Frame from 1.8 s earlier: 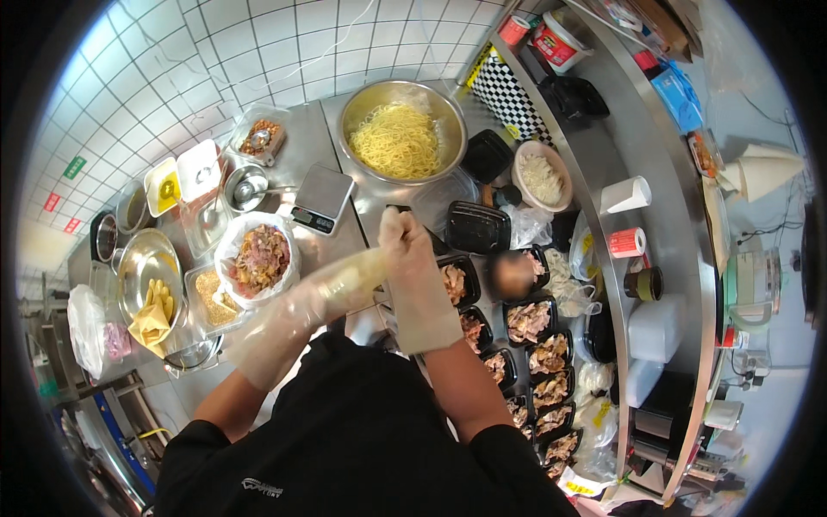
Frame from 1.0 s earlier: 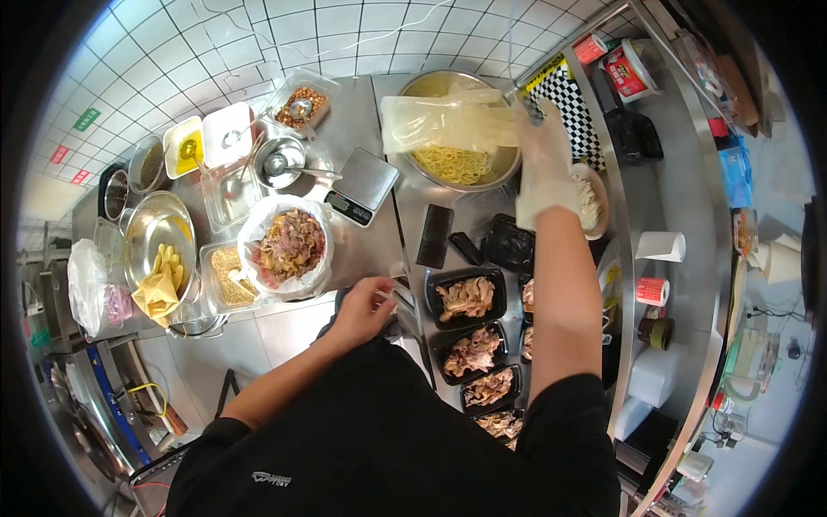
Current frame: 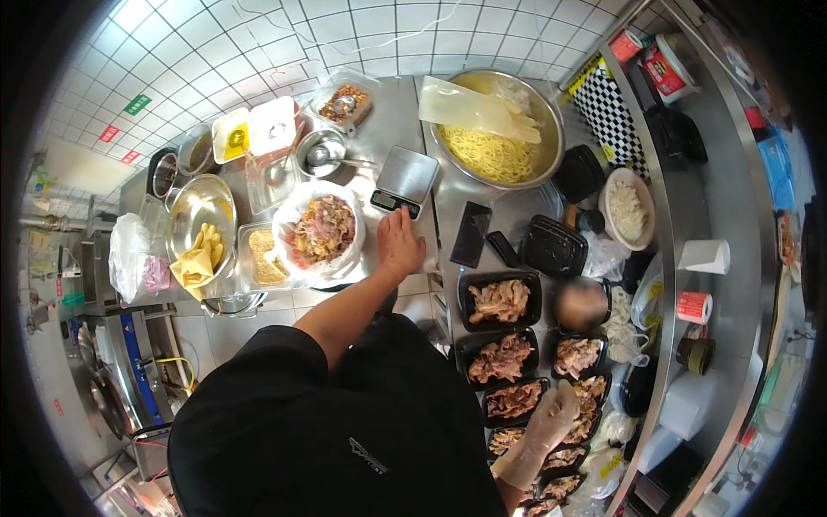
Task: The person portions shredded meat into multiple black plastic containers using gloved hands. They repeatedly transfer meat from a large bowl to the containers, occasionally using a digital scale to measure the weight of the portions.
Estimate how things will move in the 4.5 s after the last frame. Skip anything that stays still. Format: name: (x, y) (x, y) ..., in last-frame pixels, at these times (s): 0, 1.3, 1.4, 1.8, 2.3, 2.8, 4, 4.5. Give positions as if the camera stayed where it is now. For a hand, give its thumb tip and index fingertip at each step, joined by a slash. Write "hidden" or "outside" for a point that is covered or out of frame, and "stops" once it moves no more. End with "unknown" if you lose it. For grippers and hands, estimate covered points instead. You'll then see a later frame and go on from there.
black container of pale meat: (499, 300) (499, 300) (499, 300) (499, 300) (499, 300) (499, 300) (517, 302) (516, 296)
left hand: (420, 237)/(404, 207) (463, 241)/(483, 205) (465, 240)/(486, 208) (467, 236)/(484, 206) (468, 240)/(484, 209) (451, 260)/(449, 244) (517, 265)/(509, 253) (489, 287)/(476, 283)
right hand: (554, 389)/(563, 382) (439, 312)/(450, 310) (443, 297)/(456, 298) (460, 286)/(461, 297) (459, 288)/(467, 292) (511, 348)/(521, 342) (525, 365)/(531, 356) (520, 365)/(527, 356)

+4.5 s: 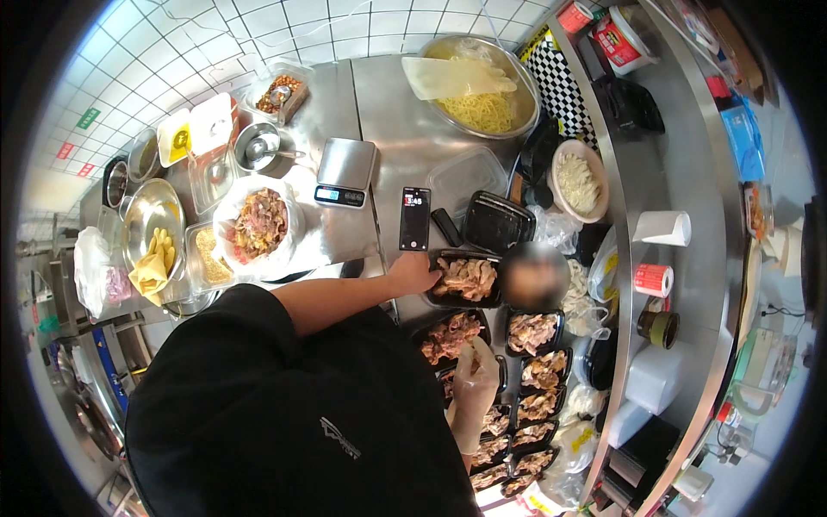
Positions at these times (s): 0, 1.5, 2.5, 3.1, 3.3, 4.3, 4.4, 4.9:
black container of pale meat: (464, 278) (363, 153) (349, 150) (349, 153) (350, 152) (359, 154) stops
left hand: (439, 269)/(425, 265) (320, 155)/(317, 126) (307, 151)/(310, 142) (307, 162)/(298, 153) (307, 170)/(299, 157) (350, 279)/(351, 269) stops
right hand: (471, 348)/(478, 339) (468, 338)/(475, 328) (467, 335)/(473, 324) (458, 330)/(465, 321) (444, 302)/(449, 297) (335, 155)/(337, 141) (337, 162)/(334, 152) (348, 163)/(348, 163)

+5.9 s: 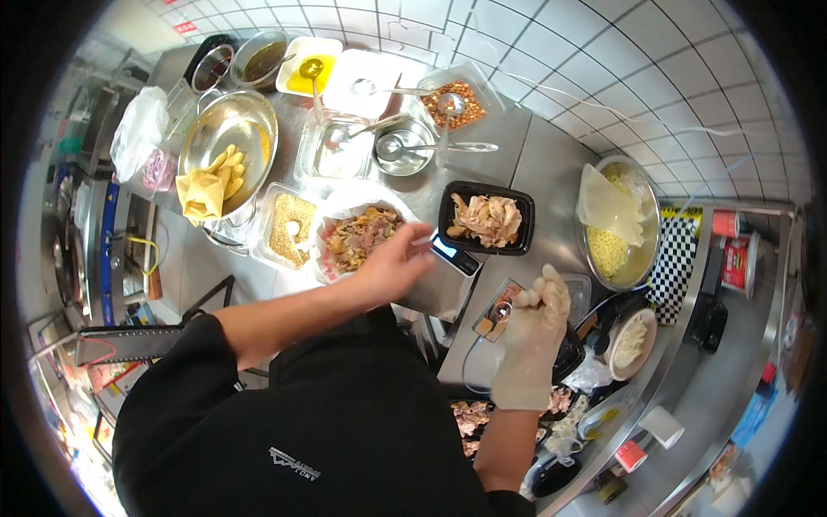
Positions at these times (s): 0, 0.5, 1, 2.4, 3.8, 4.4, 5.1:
black container of pale meat: (487, 217) (480, 209) (499, 152) (525, 179) stops
black container of pinkish meat: (469, 416) (469, 416) (469, 416) (459, 397) (480, 220) (491, 242) (491, 242)
left hand: (429, 260)/(432, 231) (425, 235)/(420, 224) (459, 160)/(447, 144) (424, 367)/(422, 358) (454, 195)/(447, 184) (433, 290)/(448, 280) (410, 349)/(418, 339)
right hand: (552, 286)/(550, 269) (524, 410)/(525, 406) (468, 434)/(471, 432) outside (488, 447)/(496, 442) (483, 431)/(486, 430) (464, 417)/(482, 410)

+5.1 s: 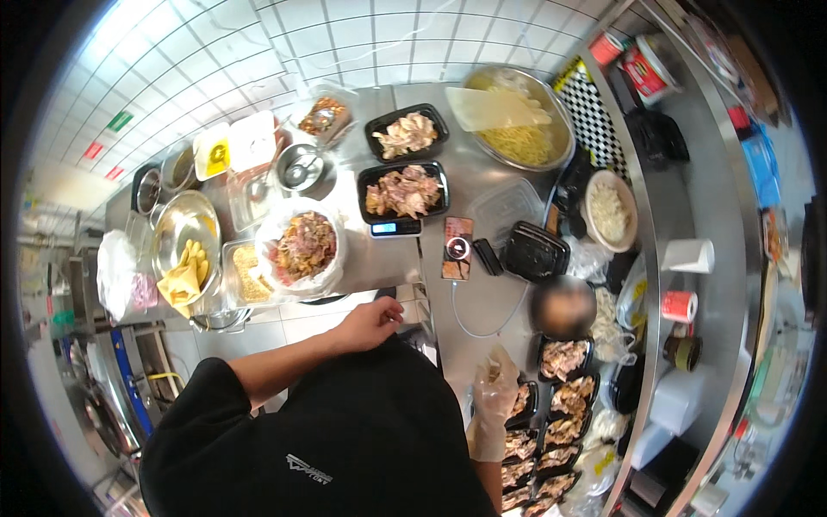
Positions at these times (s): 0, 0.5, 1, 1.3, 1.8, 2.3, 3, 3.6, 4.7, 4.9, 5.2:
black container of browned meat: (540, 507) (540, 507) (540, 507) (540, 507) (533, 499) outside (513, 359) (503, 218) (471, 176) stops
left hand: (395, 324)/(398, 313) (319, 349)/(319, 341) (356, 326)/(361, 321) (403, 362)/(407, 355) (416, 428)/(416, 418) (419, 415)/(417, 405) (368, 349)/(370, 342) (368, 332)/(368, 324) (311, 356)/(309, 339) (299, 405)/(294, 377) (321, 424)/(308, 385)
right hand: (483, 364)/(497, 348) (448, 276)/(454, 258) (524, 387)/(534, 383) (531, 497)/(527, 495) (517, 507)/(516, 498) outside (484, 394)/(481, 394) (521, 255)/(519, 259) (452, 221)/(460, 198) (416, 211)/(419, 186) (408, 203)/(403, 181)

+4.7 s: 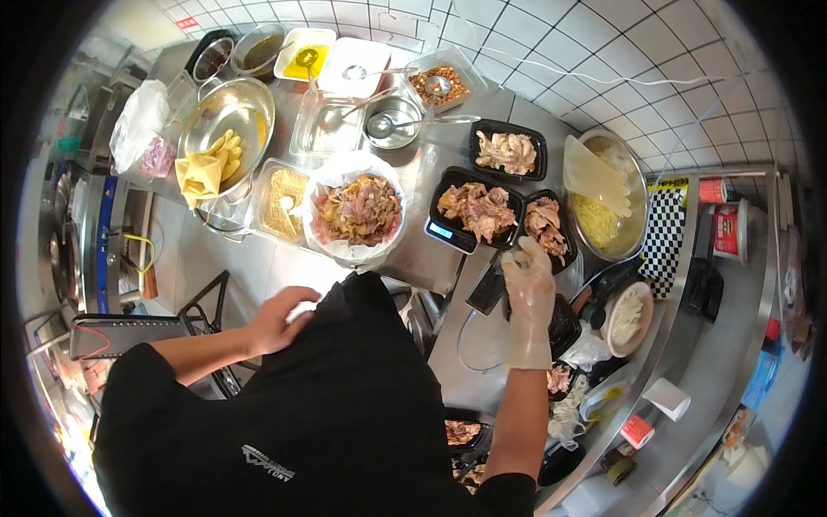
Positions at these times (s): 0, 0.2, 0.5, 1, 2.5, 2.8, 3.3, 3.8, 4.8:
left hand: (309, 317)/(315, 299) (276, 359)/(285, 332) (290, 387)/(299, 351) (296, 381)/(304, 350) (297, 374)/(312, 343) (300, 372)/(312, 348) (300, 377)/(311, 344) stops
right hand: (508, 260)/(525, 242) (482, 233)/(499, 212) (477, 218)/(483, 195) (498, 209)/(502, 203) (480, 209)/(470, 191) (406, 215)/(401, 203) (381, 206)/(369, 207) (361, 221)/(359, 209) (497, 201)/(494, 199)

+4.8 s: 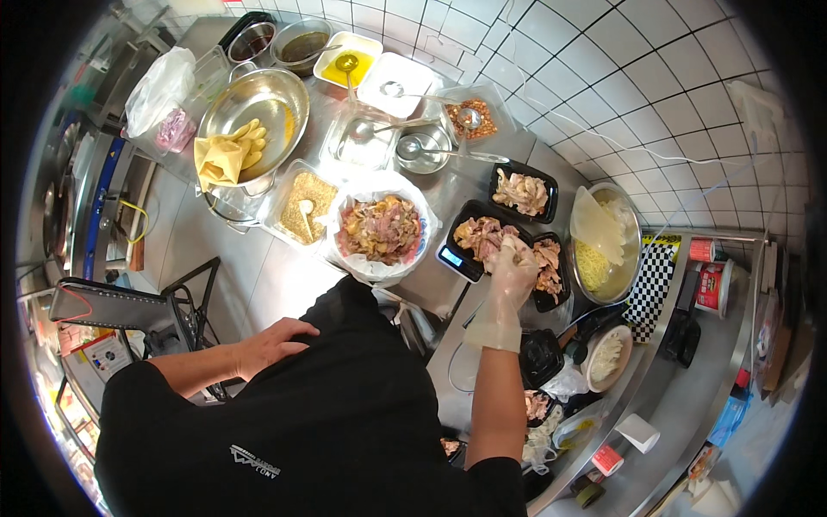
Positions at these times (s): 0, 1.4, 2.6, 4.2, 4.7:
right hand: (509, 239)/(505, 236) (499, 230)/(499, 222) (523, 261)/(525, 247) (525, 258)/(526, 244) (548, 287)/(551, 262)

